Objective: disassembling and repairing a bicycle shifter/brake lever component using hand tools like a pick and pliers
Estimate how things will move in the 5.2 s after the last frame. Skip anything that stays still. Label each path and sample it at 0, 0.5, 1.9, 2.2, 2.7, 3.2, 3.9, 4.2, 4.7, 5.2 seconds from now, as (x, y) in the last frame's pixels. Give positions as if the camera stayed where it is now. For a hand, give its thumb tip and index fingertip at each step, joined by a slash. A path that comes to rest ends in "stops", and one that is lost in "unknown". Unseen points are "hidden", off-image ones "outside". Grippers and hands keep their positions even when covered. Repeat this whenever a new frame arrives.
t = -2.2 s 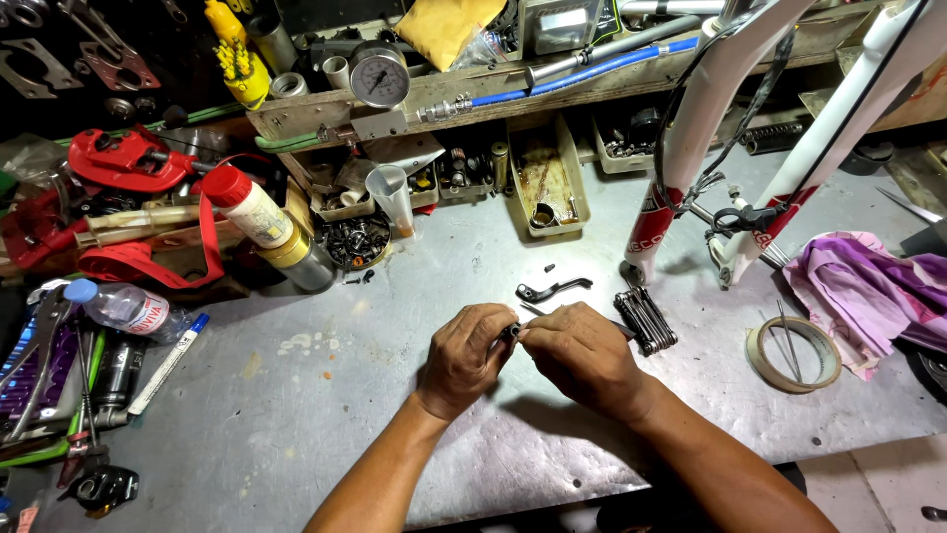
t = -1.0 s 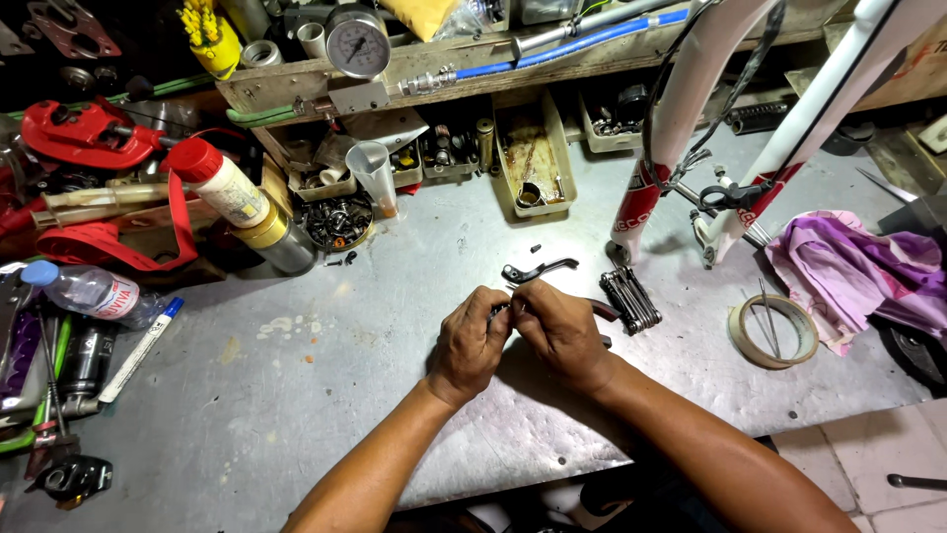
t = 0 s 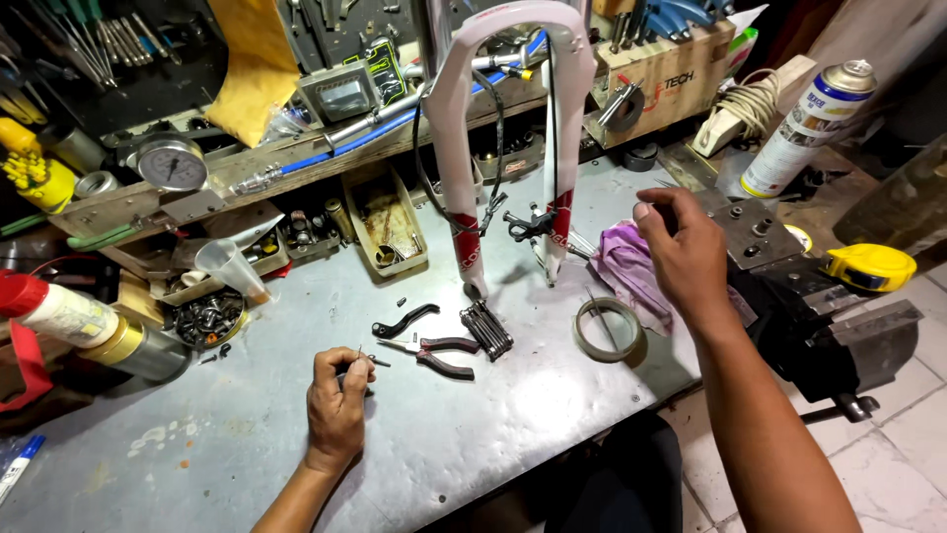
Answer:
silver brake lever body: (349, 367) (350, 368) (352, 381) hidden hidden hidden hidden hidden (343, 370) (333, 380)
steel slip-joint pliers: outside outside outside outside outside outside outside outside (345, 397) (486, 409)
purple cloth rag: (633, 266) (641, 245) hidden hidden hidden hidden hidden hidden (636, 244) (636, 244)
small piston with spring: (379, 361) (382, 360) hidden hidden hidden hidden hidden hidden hidden (363, 380)
left hand: (359, 364)/(358, 359) (357, 366)/(355, 360) (360, 375)/(361, 362) (345, 366)/(359, 349) (257, 366)/(271, 349) (215, 503)/(227, 483) (222, 408)/(229, 397) (246, 381)/(248, 372) (353, 373)/(349, 374) (343, 371)/(343, 365)
right hand: (646, 206)/(641, 195) (642, 256)/(644, 231) (446, 304)/(428, 274) (253, 431)/(209, 412) outside outside outside outside (397, 411)/(401, 370) (551, 409)/(561, 384)

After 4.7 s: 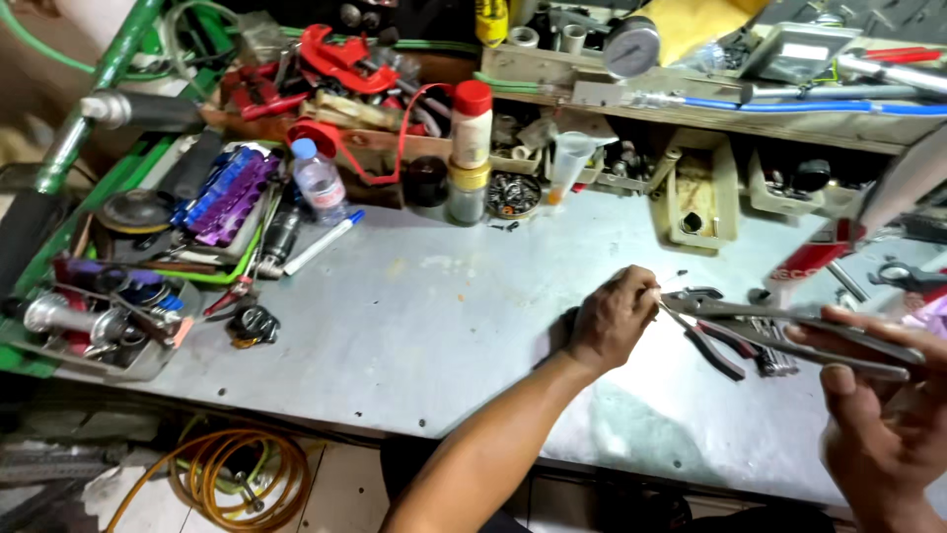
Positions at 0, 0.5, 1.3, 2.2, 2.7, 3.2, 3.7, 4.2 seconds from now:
steel slip-joint pliers: (769, 326) (797, 414) (724, 385) (708, 310) (697, 305) (697, 317) stops
left hand: (652, 305)/(651, 304) (668, 299)/(661, 294) (664, 296)/(655, 290) (657, 288)/(653, 285) (658, 286)/(651, 283) (699, 300)/(658, 309) stops
right hand: (845, 369)/(877, 335) (881, 455)/(898, 439) (755, 414)/(744, 415) (717, 330)/(722, 286) (704, 329)/(715, 282) (693, 344)/(710, 332) stops

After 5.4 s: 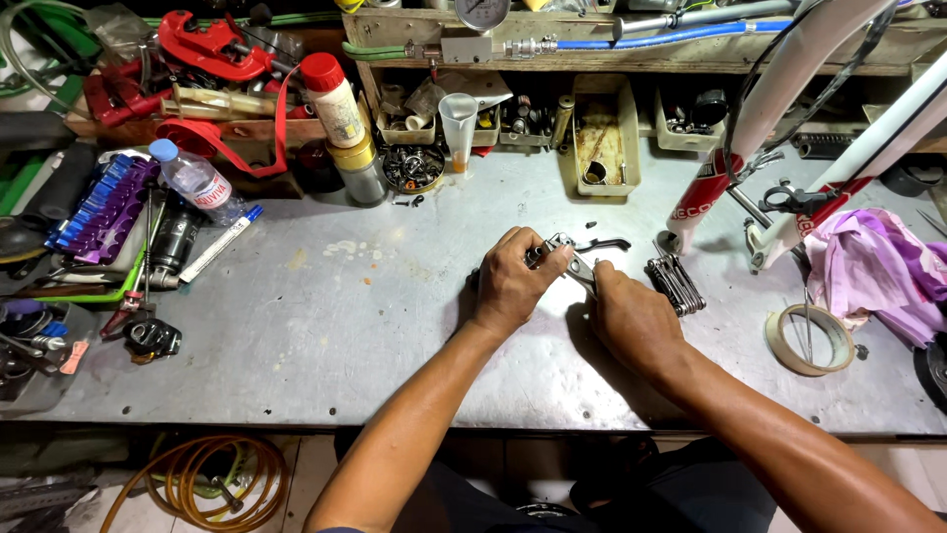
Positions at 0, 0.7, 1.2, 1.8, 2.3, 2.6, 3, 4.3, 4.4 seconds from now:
silver brake lever body: (531, 258) (505, 241) (465, 231) (459, 230) (451, 226) (459, 239) (470, 266) hidden hidden
steel slip-joint pliers: (582, 271) (582, 265) (569, 279) (641, 308) stops
small piston with spring: hidden (551, 264) hidden hidden (497, 261) (510, 251) (521, 245) (532, 235) (532, 234)
left hand: (570, 247)/(540, 261) (522, 215)/(533, 217) (445, 185)/(461, 187) (432, 185)/(447, 187) (416, 190)/(426, 190) (425, 187)/(429, 189) (451, 216)/(440, 224) (525, 234)/(524, 230) (525, 233)/(519, 233)
right hand: (597, 300)/(604, 288) (621, 283)/(607, 244) (593, 303)/(595, 265) (504, 290)/(511, 278) (499, 279)/(512, 273) (510, 269)/(520, 267) (530, 256)/(534, 245) (538, 243)/(541, 230) (537, 241)/(541, 230)

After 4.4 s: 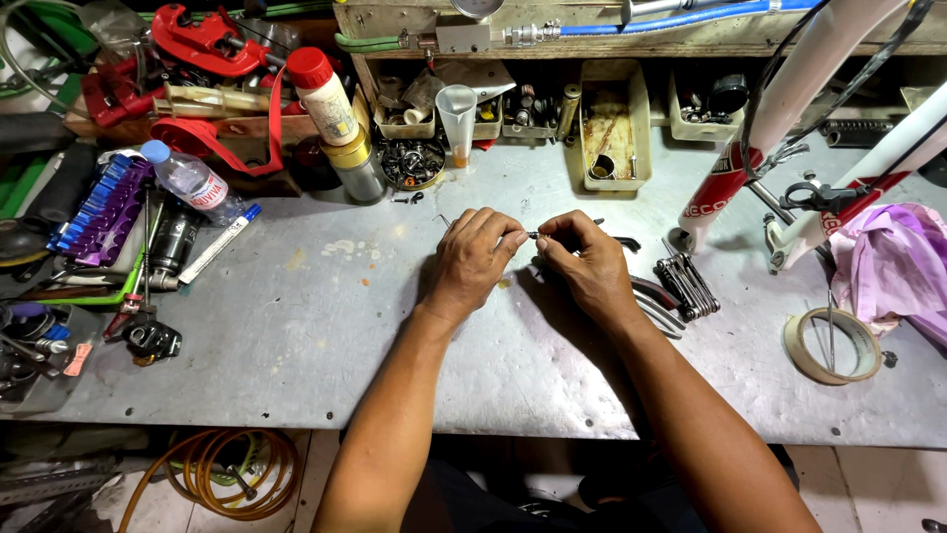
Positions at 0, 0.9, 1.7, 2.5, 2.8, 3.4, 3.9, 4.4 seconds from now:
right hand: (539, 241)/(543, 229) (550, 229)/(541, 227) (538, 243)/(538, 229) (540, 238)/(539, 230) (553, 227)/(543, 224) (537, 240)/(539, 227) stops

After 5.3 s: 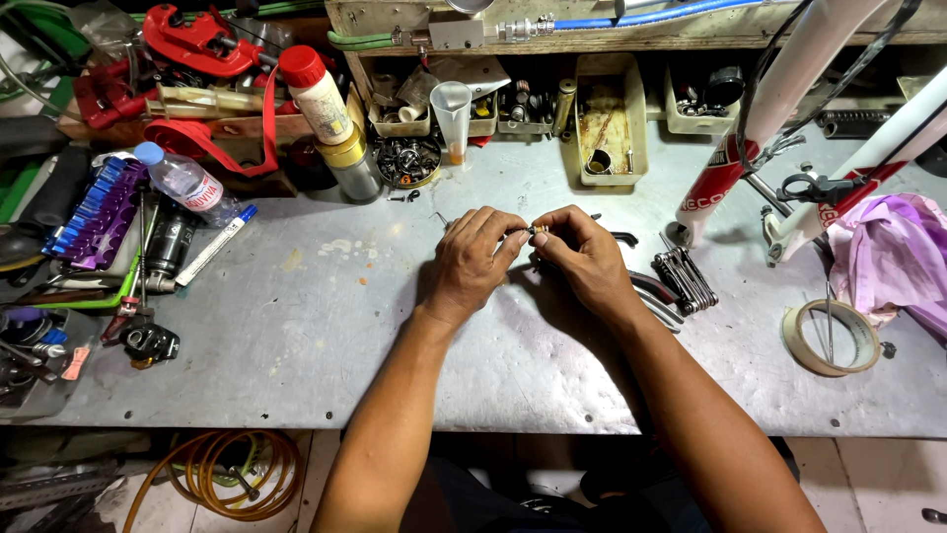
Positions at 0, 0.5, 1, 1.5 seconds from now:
small piston with spring: (531, 230) (532, 231) (526, 247) (514, 256)
left hand: (526, 232)/(524, 226) (525, 232)/(521, 226) (480, 304)/(471, 256) (444, 264)/(450, 251)
right hand: (535, 235)/(533, 229) (536, 237)/(536, 227) (537, 252)/(541, 242) (521, 256)/(528, 250)

